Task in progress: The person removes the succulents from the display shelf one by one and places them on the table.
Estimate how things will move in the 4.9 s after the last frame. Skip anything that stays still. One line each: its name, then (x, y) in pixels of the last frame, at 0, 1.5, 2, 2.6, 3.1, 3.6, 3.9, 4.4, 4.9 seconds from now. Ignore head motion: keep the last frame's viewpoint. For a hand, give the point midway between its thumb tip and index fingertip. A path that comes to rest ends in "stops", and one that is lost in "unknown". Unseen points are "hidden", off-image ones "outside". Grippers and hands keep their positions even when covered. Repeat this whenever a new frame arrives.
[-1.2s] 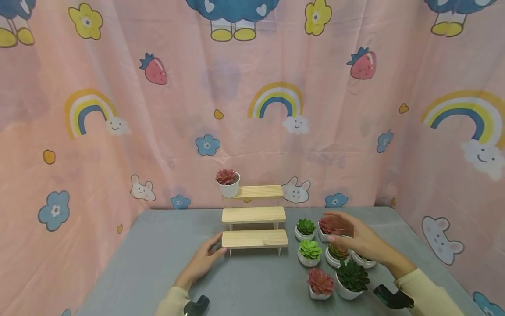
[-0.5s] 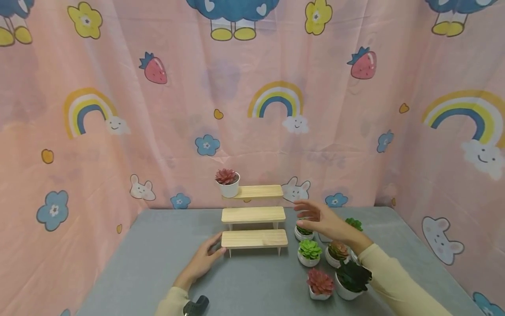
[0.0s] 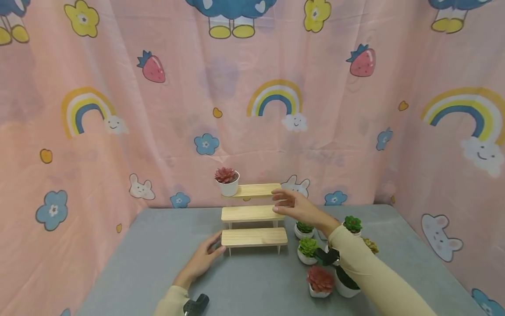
red succulent in round white pot: (227, 181) (230, 182) (242, 184) (265, 194) (289, 203) (310, 214) (324, 220) (345, 228) (368, 236)
right hand: (279, 199) (234, 178) (245, 181) (268, 190) (294, 199) (313, 208) (328, 212) (348, 218) (371, 227)

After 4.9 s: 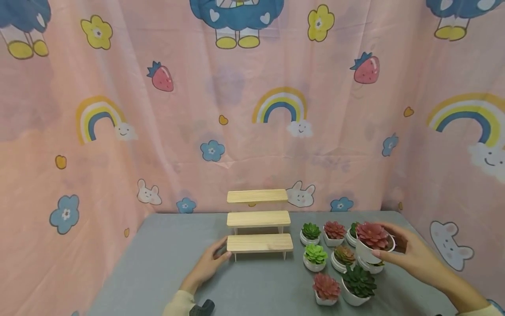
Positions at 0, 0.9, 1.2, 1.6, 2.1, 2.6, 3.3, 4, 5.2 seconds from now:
red succulent in round white pot: (374, 242) (396, 271) (396, 280) (396, 284) hidden hidden (393, 285) stops
right hand: (377, 233) (400, 259) (400, 268) (398, 273) unknown

